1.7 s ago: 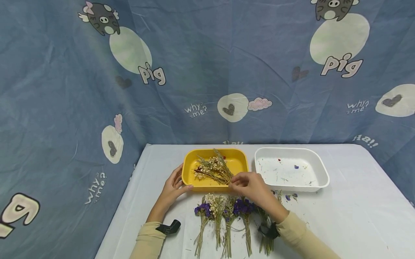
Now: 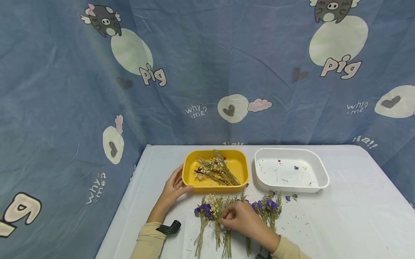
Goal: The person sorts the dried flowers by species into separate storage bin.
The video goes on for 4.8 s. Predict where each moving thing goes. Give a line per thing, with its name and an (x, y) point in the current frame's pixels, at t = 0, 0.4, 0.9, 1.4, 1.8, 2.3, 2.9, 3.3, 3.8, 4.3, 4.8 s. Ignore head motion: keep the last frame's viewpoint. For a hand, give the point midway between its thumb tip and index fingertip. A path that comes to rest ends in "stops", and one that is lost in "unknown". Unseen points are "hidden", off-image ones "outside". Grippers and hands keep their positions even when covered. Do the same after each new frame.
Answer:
cream dried flower bunch: (217, 217) (217, 217) (218, 216) (220, 215) (219, 215) (217, 213) (222, 207) (223, 201) (224, 194) (225, 186) (225, 178)
right hand: (214, 221) (213, 224) (215, 223) (216, 221) (217, 221) (214, 217) (218, 208) (220, 203) (221, 196) (222, 187) (221, 178)

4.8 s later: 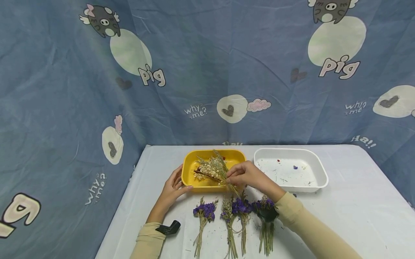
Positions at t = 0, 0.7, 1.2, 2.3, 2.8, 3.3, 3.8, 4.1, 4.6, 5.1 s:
cream dried flower bunch: (224, 178) (221, 171) (217, 173) (214, 173) (218, 173) stops
left hand: (183, 174) (182, 174) (183, 174) (183, 174) (182, 174) (178, 188) (189, 216) (195, 224) (197, 225) (198, 222)
right hand: (220, 179) (217, 173) (215, 175) (215, 179) (220, 171) (255, 159) (293, 158) (306, 165) (311, 172) (311, 173)

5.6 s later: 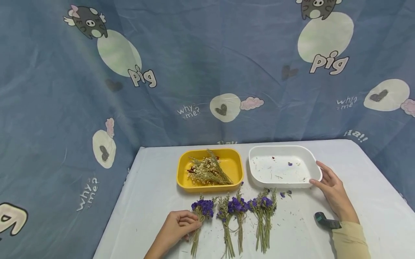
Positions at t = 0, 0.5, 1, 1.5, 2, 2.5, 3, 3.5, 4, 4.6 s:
purple dried flower bunch: (200, 219) (204, 215) (214, 203) (227, 190) (236, 180) (248, 173) (259, 166) (265, 164) (272, 161) (273, 165)
left hand: (195, 220) (197, 215) (208, 203) (220, 190) (229, 179) (242, 172) (254, 166) (260, 164) (267, 162) (266, 166)

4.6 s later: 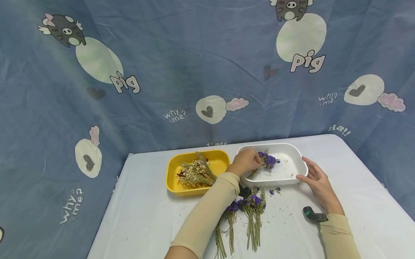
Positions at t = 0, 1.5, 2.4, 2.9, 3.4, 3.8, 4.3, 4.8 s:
purple dried flower bunch with green sprigs: (257, 216) (257, 216) (257, 216) (257, 216) (261, 214) (264, 214) (263, 211) (260, 205)
left hand: (254, 165) (249, 180) (252, 216) (255, 221) (255, 221) (257, 222) (256, 218) (254, 213)

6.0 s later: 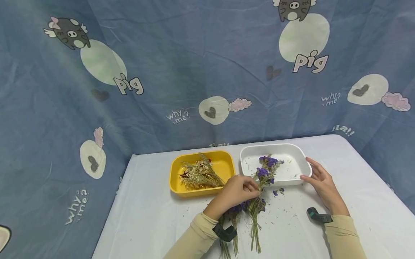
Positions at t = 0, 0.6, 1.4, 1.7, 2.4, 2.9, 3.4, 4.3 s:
purple dried flower bunch with green sprigs: (261, 185) (260, 168) (269, 168) (271, 169) (277, 177) stops
left hand: (253, 191) (252, 172) (261, 169) (262, 171) (260, 171) (259, 172) (257, 187) (253, 214)

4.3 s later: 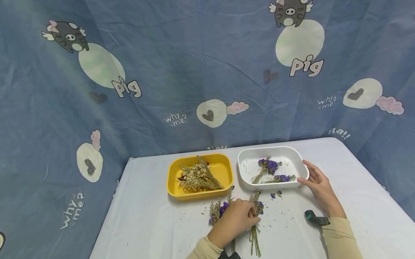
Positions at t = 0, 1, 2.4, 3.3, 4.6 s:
purple dried flower bunch with green sprigs: (254, 221) (254, 219) (259, 219) (259, 214) (262, 180)
left hand: (251, 217) (247, 220) (252, 220) (254, 214) (255, 181)

